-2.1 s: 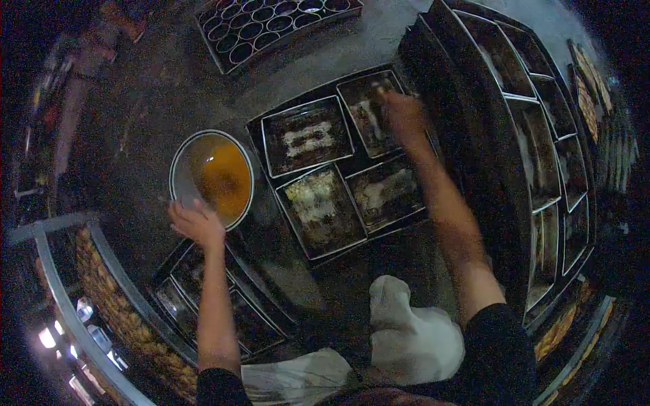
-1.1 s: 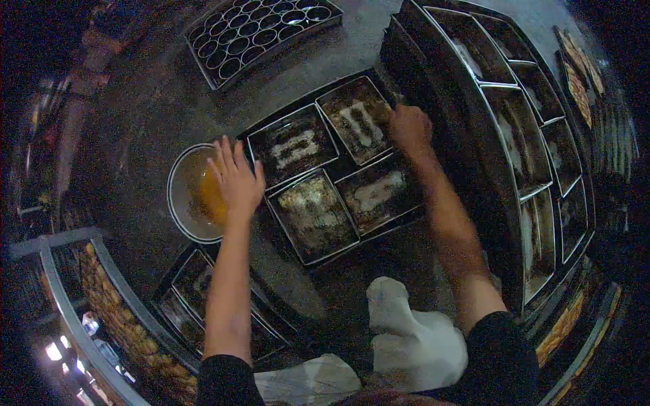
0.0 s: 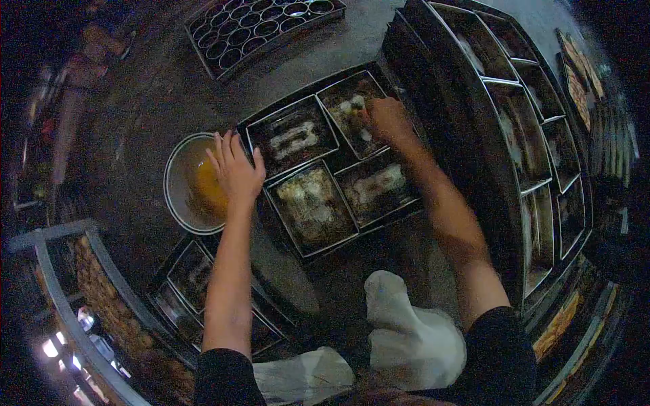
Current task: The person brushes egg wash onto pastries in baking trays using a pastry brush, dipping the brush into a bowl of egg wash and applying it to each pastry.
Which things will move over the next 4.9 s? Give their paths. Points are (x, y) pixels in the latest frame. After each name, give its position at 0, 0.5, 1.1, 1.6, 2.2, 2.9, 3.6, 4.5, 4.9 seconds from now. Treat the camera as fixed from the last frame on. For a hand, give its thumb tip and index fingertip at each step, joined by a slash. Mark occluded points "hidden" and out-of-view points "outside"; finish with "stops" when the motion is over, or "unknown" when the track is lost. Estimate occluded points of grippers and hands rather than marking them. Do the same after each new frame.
pastry brush with orange handle: (366, 112) (388, 124) (378, 130) (382, 133) (270, 162) (228, 200) (228, 202) (234, 199) (234, 199)
black tray of four loaf pans: (333, 160) (333, 160) (333, 160) (333, 160) (333, 160) (333, 160) (333, 160) (333, 164) (336, 174)
left hand: (254, 150)/(235, 134) (254, 150)/(234, 134) (256, 148)/(236, 132) (257, 148)/(238, 132) (244, 198)/(226, 182) (275, 259)/(264, 245) (278, 252)/(270, 240) (275, 207)/(266, 206) (274, 211)/(269, 212)
right hand: (359, 114)/(372, 114) (387, 124)/(396, 125) (374, 130)/(388, 132) (382, 130)/(393, 132) (293, 156)/(300, 159) (232, 194)/(243, 190) (227, 197)/(234, 182) (403, 127)/(409, 127) (411, 130)/(418, 129)

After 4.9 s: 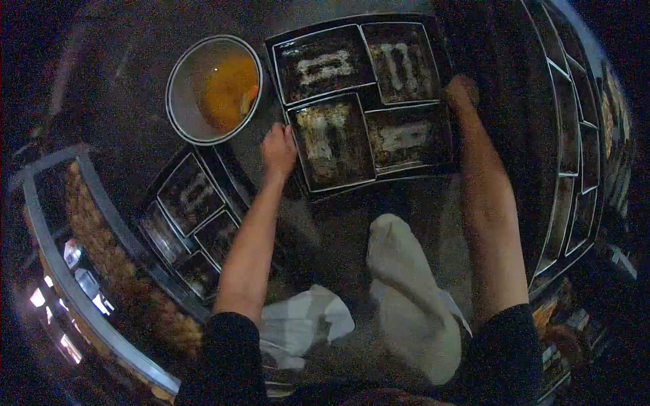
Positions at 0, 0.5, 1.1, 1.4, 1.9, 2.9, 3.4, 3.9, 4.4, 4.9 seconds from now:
black tray of four loaf pans: (363, 101) (369, 130) (363, 226) (344, 284) (236, 321) (202, 261) (205, 257) (215, 255) (226, 247) (224, 249)
left hand: (289, 127)/(282, 129) (283, 152)/(277, 153) (278, 268)/(274, 266) (267, 332)/(263, 331) (199, 355)/(202, 355) (173, 287)/(177, 287) (157, 276)/(171, 272) (166, 280)/(174, 273) (167, 268)/(178, 265) (167, 268)/(177, 264)
right hand: (448, 79)/(455, 81) (463, 110)/(467, 112) (459, 200)/(464, 193) (453, 250)/(457, 232) (318, 295)/(321, 279) (242, 246)/(247, 232) (238, 214)/(248, 177) (227, 213)/(240, 198) (279, 185)/(281, 181) (265, 185)/(265, 186)

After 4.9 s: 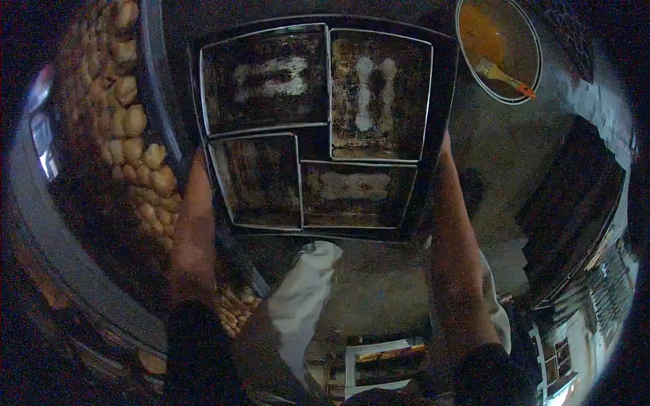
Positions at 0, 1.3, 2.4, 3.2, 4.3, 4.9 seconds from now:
black tray of four loaf pans: (318, 135) (329, 146) hidden (348, 121) (356, 125) (312, 125)

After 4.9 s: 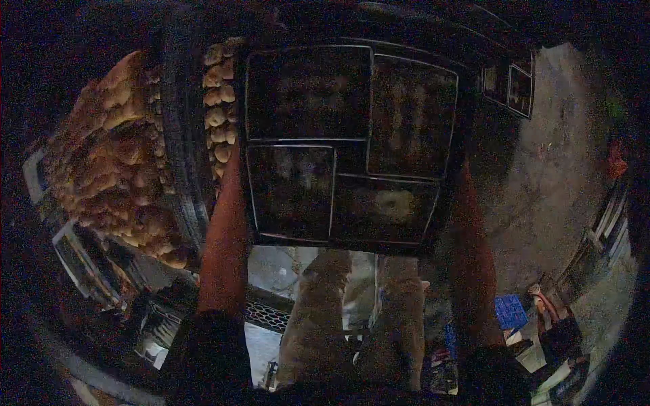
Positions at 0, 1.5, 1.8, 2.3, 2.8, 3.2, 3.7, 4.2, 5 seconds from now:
black tray of four loaf pans: (347, 152) (339, 129) (339, 129) hidden hidden hidden hidden hidden hidden
left hand: (240, 146)/(234, 138) (342, 245)/(334, 229) (343, 337)/(338, 320) (258, 392)/(259, 384) (228, 385)/(230, 380) (203, 374)/(205, 370) (163, 347)/(165, 343) (145, 338)/(148, 335) (168, 336)/(170, 334)
right hand: (454, 153)/(451, 147) (450, 206)/(448, 194) (389, 279)/(387, 258) (232, 386)/(239, 383) (200, 380)/(204, 380) (154, 353)/(156, 350) (142, 344)/(143, 340) (131, 331)/(131, 328) (148, 320)/(148, 317)

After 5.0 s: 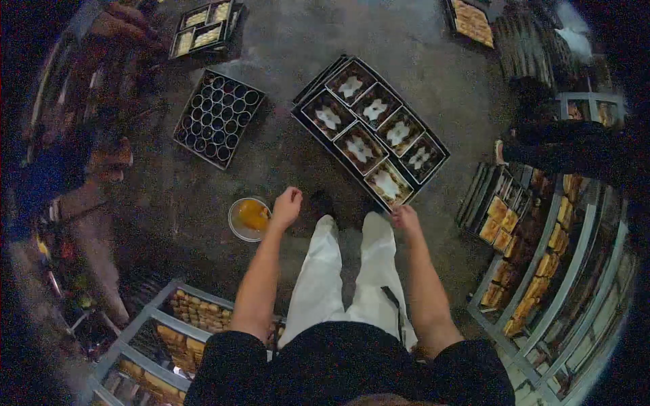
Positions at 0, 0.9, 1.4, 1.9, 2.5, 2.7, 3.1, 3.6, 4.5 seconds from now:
pastry brush with orange handle: (265, 213) hidden hidden hidden hidden hidden hidden hidden (266, 173)
long black tray of seven loaf pans: (374, 132) (369, 130) (367, 133) (367, 120) (356, 132) (350, 130) (347, 134) (340, 141) (336, 141)
left hand: (300, 194)/(299, 192) (310, 97)/(309, 91) (306, 95)/(308, 91) (294, 87)/(297, 82) (285, 88)/(284, 81) (283, 81)/(285, 73) (289, 92)/(290, 85) (286, 98)/(285, 95) (295, 158)/(285, 155)
right hand: (398, 205)/(394, 208) (429, 180)/(432, 180) (434, 182)/(436, 181) (431, 182)/(433, 179) (422, 192)/(420, 186) (417, 191)/(415, 185) (407, 184)/(405, 181) (395, 177)/(393, 177) (310, 152)/(308, 146)

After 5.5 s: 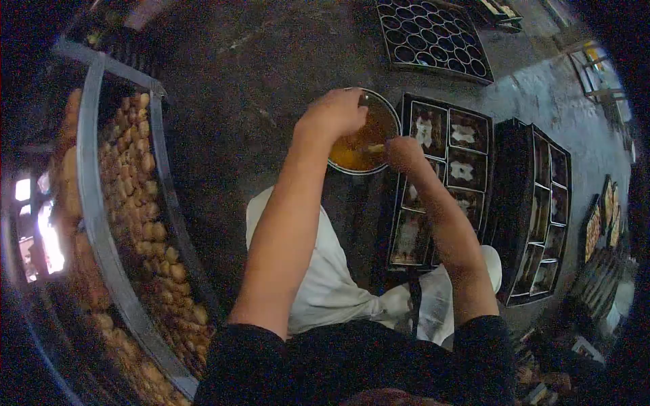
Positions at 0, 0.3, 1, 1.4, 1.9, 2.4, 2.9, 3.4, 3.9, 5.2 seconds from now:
pastry brush with orange handle: (379, 148) (380, 148) (394, 158) (441, 142) (436, 131) (451, 120) (445, 115) (442, 117) (433, 127) (439, 120)
left hand: (363, 108)/(355, 95) (366, 104)/(359, 89) (389, 124)/(383, 109) (408, 152)/(403, 147) (404, 177)/(386, 162) (403, 177)/(391, 164) (408, 178)/(394, 164) (412, 175)/(398, 157) (414, 161)/(414, 142) (415, 170)/(417, 151)
right hand: (388, 153)/(392, 154) (396, 156)/(395, 153) (403, 165)/(401, 167) (454, 158)/(444, 161) (442, 140)/(447, 143) (447, 119)/(456, 124) (443, 118)/(452, 119) (440, 123)/(446, 124) (438, 132)/(444, 136) (439, 128)/(444, 127)

